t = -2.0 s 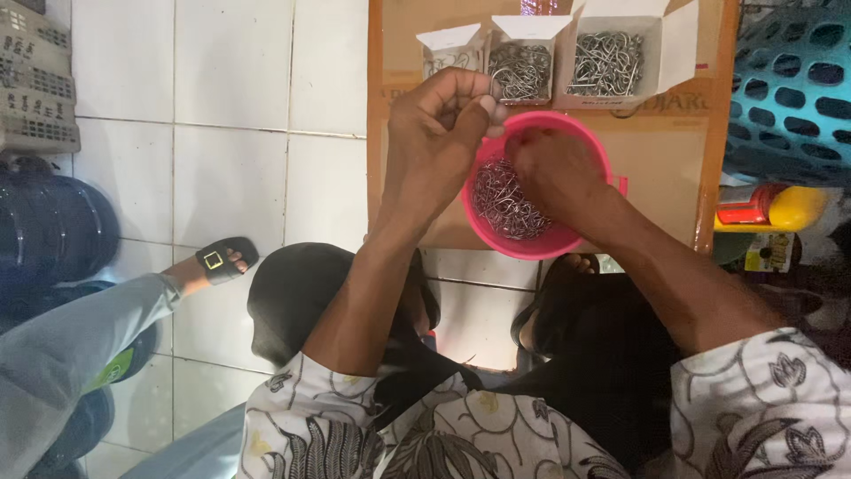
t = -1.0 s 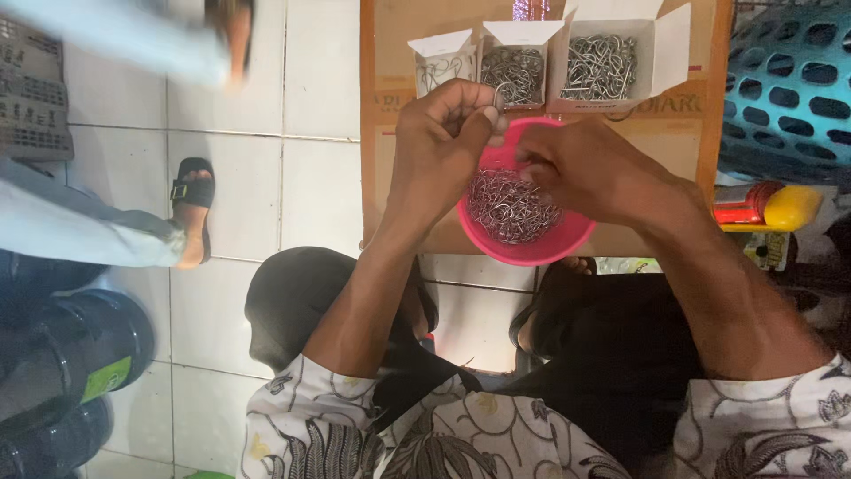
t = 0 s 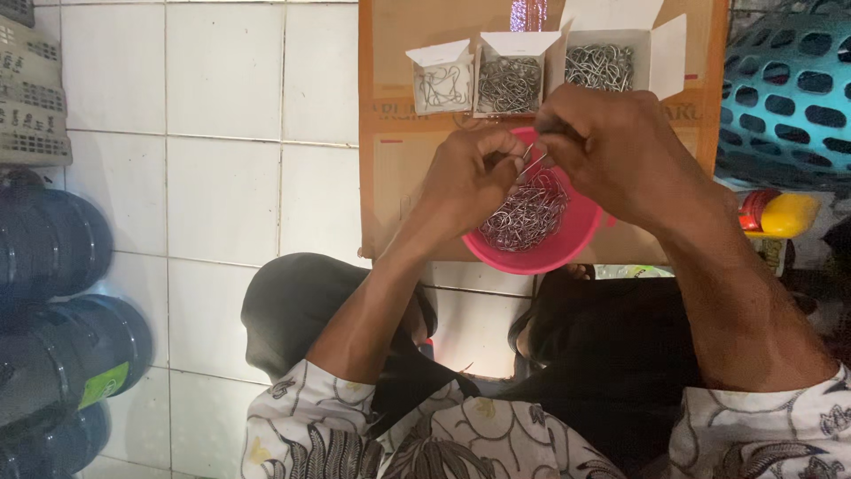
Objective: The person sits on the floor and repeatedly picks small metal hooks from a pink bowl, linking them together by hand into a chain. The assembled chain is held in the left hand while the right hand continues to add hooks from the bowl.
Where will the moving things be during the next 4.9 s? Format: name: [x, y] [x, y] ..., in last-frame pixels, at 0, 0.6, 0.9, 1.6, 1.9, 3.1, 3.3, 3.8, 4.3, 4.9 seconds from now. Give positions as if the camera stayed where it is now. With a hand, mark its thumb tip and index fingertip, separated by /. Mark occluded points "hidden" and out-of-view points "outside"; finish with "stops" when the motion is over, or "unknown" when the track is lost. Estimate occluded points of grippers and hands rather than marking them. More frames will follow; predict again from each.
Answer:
silver metal hook: [524, 154] [472, 99] [459, 94] [461, 101] [465, 102] [502, 122] [513, 126] [512, 125] [399, 53] [399, 45]
silver metal hook: hidden hidden hidden hidden hidden [521, 151] [524, 137] [519, 129] hidden hidden
left hand: [512, 163]/[521, 175] [464, 111]/[476, 115] [449, 110]/[461, 114] [450, 115]/[462, 116] [452, 117]/[464, 118] [490, 139]/[499, 144] [509, 144]/[513, 148] [506, 138]/[512, 142] [397, 79]/[406, 72] [393, 75]/[407, 66]
right hand: [561, 140]/[558, 142] [558, 90]/[546, 90] [548, 78]/[547, 88] [513, 184]/[493, 181] [512, 187]/[504, 191] [516, 167]/[516, 168] [523, 144]/[527, 149] [518, 139]/[530, 150] [500, 107]/[507, 120] [471, 72]/[476, 81]

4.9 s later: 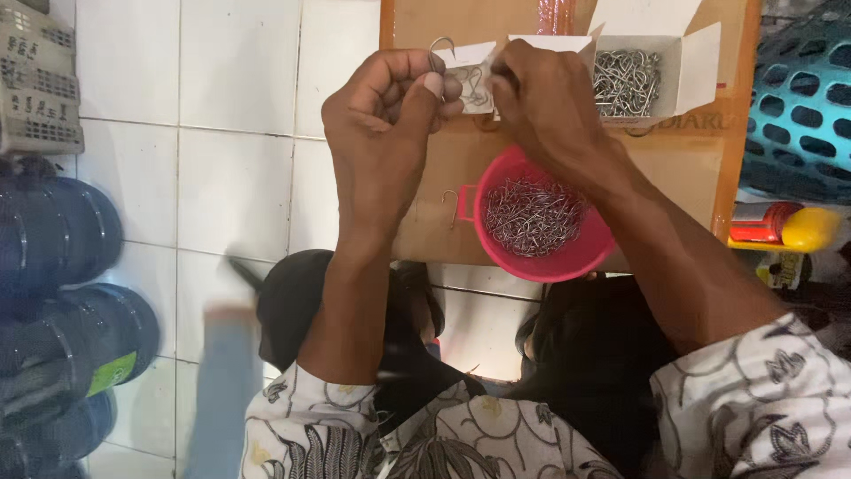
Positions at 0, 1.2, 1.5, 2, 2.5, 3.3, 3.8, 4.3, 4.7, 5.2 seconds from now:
silver metal hook: [436, 51] [441, 64] [452, 67] [481, 97] [543, 135] [545, 133] [506, 88] [495, 83] [495, 82] [499, 88]
silver metal hook: hidden hidden hidden hidden [554, 167] [554, 130] [574, 84] [563, 79] hidden hidden
left hand: [428, 81]/[442, 72] [434, 91]/[444, 83] [443, 92]/[454, 84] [474, 107]/[484, 112] [531, 151]/[545, 156] [540, 150]/[554, 137] [495, 107]/[505, 103] [480, 104]/[494, 98] [482, 103]/[496, 97] [486, 106]/[499, 103]
right hand: [499, 76]/[503, 85] [545, 187]/[539, 186] [542, 185]/[537, 171] [542, 186]/[525, 187] [558, 172]/[559, 181] [563, 128]/[569, 130] [578, 88]/[580, 99] [574, 82]/[563, 87] [547, 167]/[531, 173] [529, 207]/[512, 193]

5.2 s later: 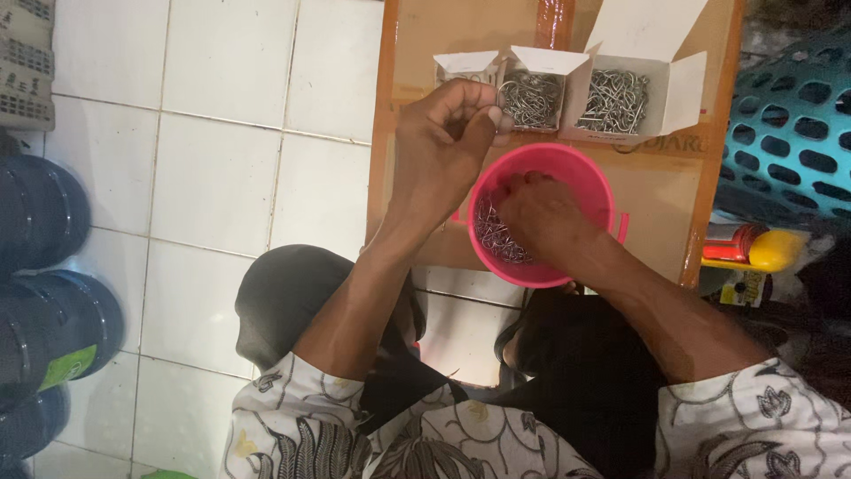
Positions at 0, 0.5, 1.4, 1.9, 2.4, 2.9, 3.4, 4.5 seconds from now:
silver metal hook: [504, 94] [506, 96] [530, 132] [547, 146] [543, 172] [543, 168] [539, 168] [545, 133]
left hand: [491, 112]/[503, 110] [491, 114]/[504, 110] [524, 148]/[529, 150] [541, 158]/[549, 164] [529, 176]/[539, 181] [530, 175]/[531, 185] [525, 174]/[533, 184] [534, 146]/[541, 147]
right hand: [518, 216]/[502, 201] [541, 212]/[532, 211] [570, 163]/[560, 183] [567, 161]/[557, 178] [570, 171]/[569, 195] [573, 169]/[569, 187] [594, 158]/[597, 180] [572, 163]/[562, 176]

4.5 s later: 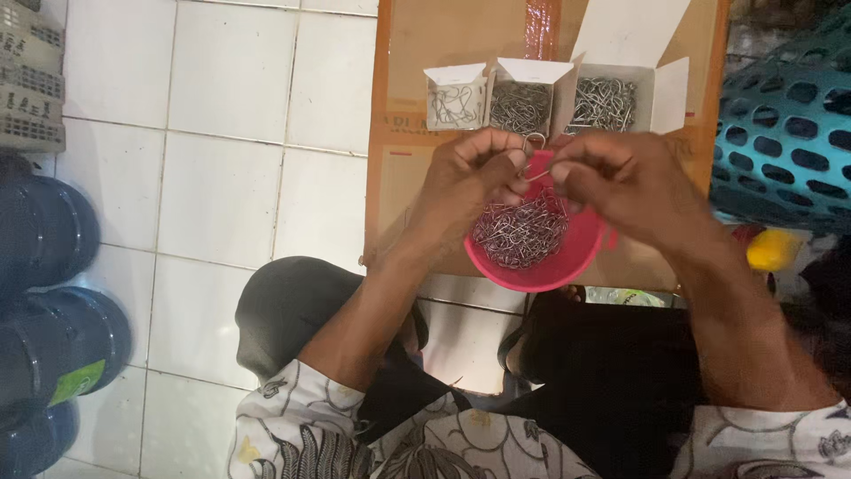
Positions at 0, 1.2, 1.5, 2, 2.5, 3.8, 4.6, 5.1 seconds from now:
silver metal hook: [531, 142] [496, 127] [388, 50] [379, 48] [400, 51] [525, 143] [515, 131] [536, 145]
silver metal hook: [539, 174] [517, 142] hidden hidden hidden hidden hidden hidden
silver metal hook: hidden hidden hidden hidden hidden [535, 168] [550, 149] [561, 136]
left hand: [520, 156]/[528, 156] [494, 130]/[498, 124] [399, 75]/[403, 69] [389, 74]/[392, 67] [408, 78]/[413, 67] [519, 158]/[525, 159] [512, 152]/[519, 142] [530, 164]/[537, 156]
right hand: [558, 171]/[549, 184] [525, 149]/[528, 157] [527, 144]/[523, 159] [460, 138]/[512, 145] [518, 204]/[496, 190] [546, 191]/[539, 195] [558, 147]/[544, 145] [572, 135]/[565, 135]

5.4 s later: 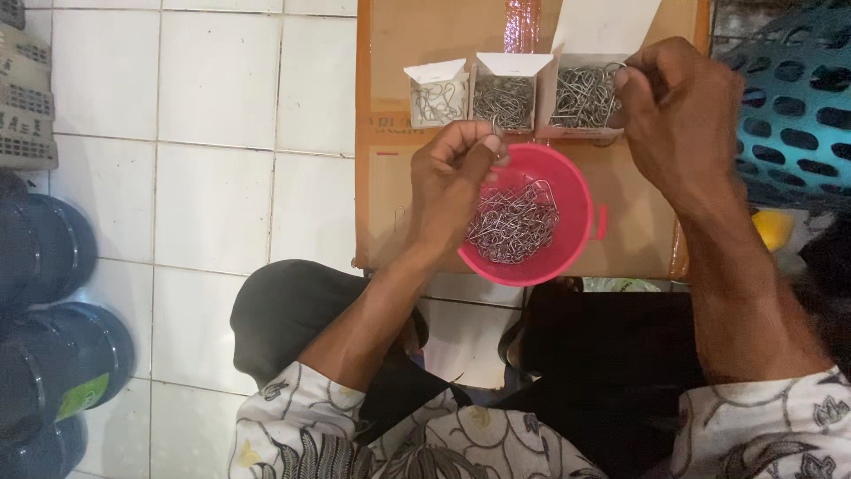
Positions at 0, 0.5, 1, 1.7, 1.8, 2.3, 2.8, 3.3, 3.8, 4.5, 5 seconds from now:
silver metal hook: [499, 126] [478, 112] [476, 112] [484, 116] [486, 117] [509, 133] [512, 135] [385, 51] [373, 50] [411, 63] [428, 73]
left hand: [491, 142]/[499, 139] [476, 126]/[483, 125] [475, 128]/[484, 125] [482, 131]/[487, 127] [481, 132]/[488, 128] [502, 150]/[510, 140] [506, 152]/[513, 142] [385, 78]/[396, 72] [379, 76]/[388, 70] [414, 88]/[420, 81] [426, 98]/[434, 90]
right hand: [623, 72]/[626, 78] [552, 128]/[552, 143] [498, 206]/[491, 191] [520, 209]/[490, 206] [520, 209]/[505, 211] [515, 161]/[516, 163] [518, 160]/[521, 156] [496, 116]/[513, 142] [470, 110]/[476, 118] [498, 202]/[488, 185] [505, 213]/[496, 206]

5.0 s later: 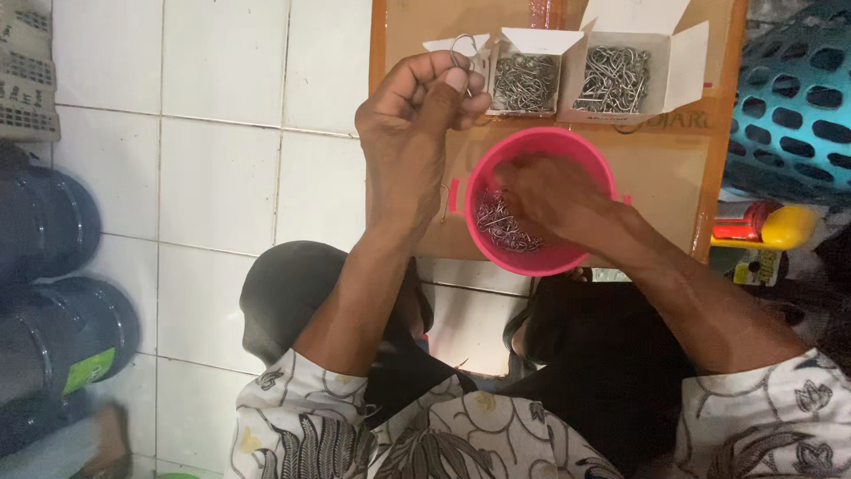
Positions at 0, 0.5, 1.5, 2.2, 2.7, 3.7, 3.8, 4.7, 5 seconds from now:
silver metal hook: [459, 48] [493, 79] [520, 101] [520, 103] [410, 27] [447, 39] [450, 44] [509, 99] [525, 114]
left hand: [456, 76]/[463, 68] [485, 93]/[488, 85] [515, 119]/[518, 111] [519, 120]/[519, 110] [419, 54]/[418, 50] [452, 68]/[452, 61] [452, 72]/[455, 66] [504, 110]/[508, 101] [522, 129]/[529, 120]
right hand: [523, 201]/[514, 193] [524, 200]/[508, 179] [559, 131]/[566, 146] [543, 120]/[557, 137] [490, 95]/[504, 96] [508, 220]/[497, 206] [508, 224]/[498, 212] [542, 218]/[520, 206] [560, 185]/[541, 189]

